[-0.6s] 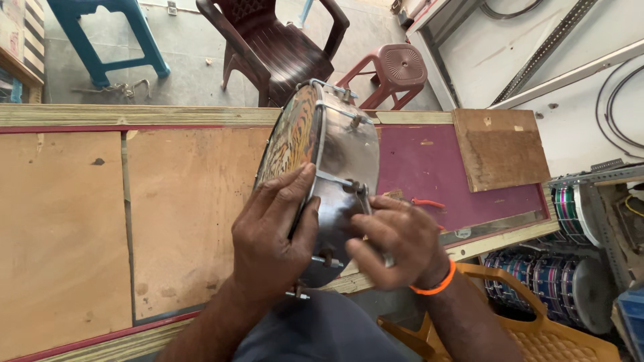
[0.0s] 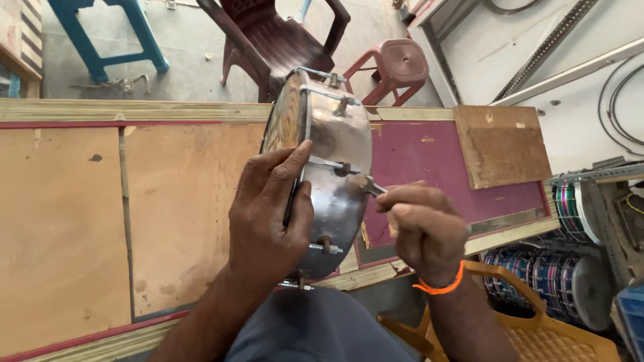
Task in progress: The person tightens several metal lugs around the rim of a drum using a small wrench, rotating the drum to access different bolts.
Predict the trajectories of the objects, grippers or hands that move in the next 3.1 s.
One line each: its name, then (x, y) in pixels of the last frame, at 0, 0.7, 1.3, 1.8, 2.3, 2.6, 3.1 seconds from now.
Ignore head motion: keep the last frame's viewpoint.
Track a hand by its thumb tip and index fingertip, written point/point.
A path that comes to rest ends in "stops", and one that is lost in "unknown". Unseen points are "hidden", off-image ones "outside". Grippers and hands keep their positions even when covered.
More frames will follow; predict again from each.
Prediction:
metal drum with tiger-print head: (317, 173) (310, 166) (309, 164) (316, 169) (310, 186) (313, 188) (347, 192)
small steel wrench: (387, 197) (384, 175) (382, 186) (400, 157) (414, 170) hidden hidden
left hand: (304, 186)/(308, 144) (310, 203)/(320, 150) (309, 188)/(317, 137) (327, 207)/(339, 160) (325, 225)/(338, 185) (342, 229)/(341, 179) (275, 216)/(240, 174)
right hand: (399, 205)/(396, 206) (406, 151)/(394, 176) (387, 227)/(388, 208) (430, 105)/(415, 131) (452, 128)/(433, 136) (397, 152)/(388, 136) (456, 161)/(442, 170)

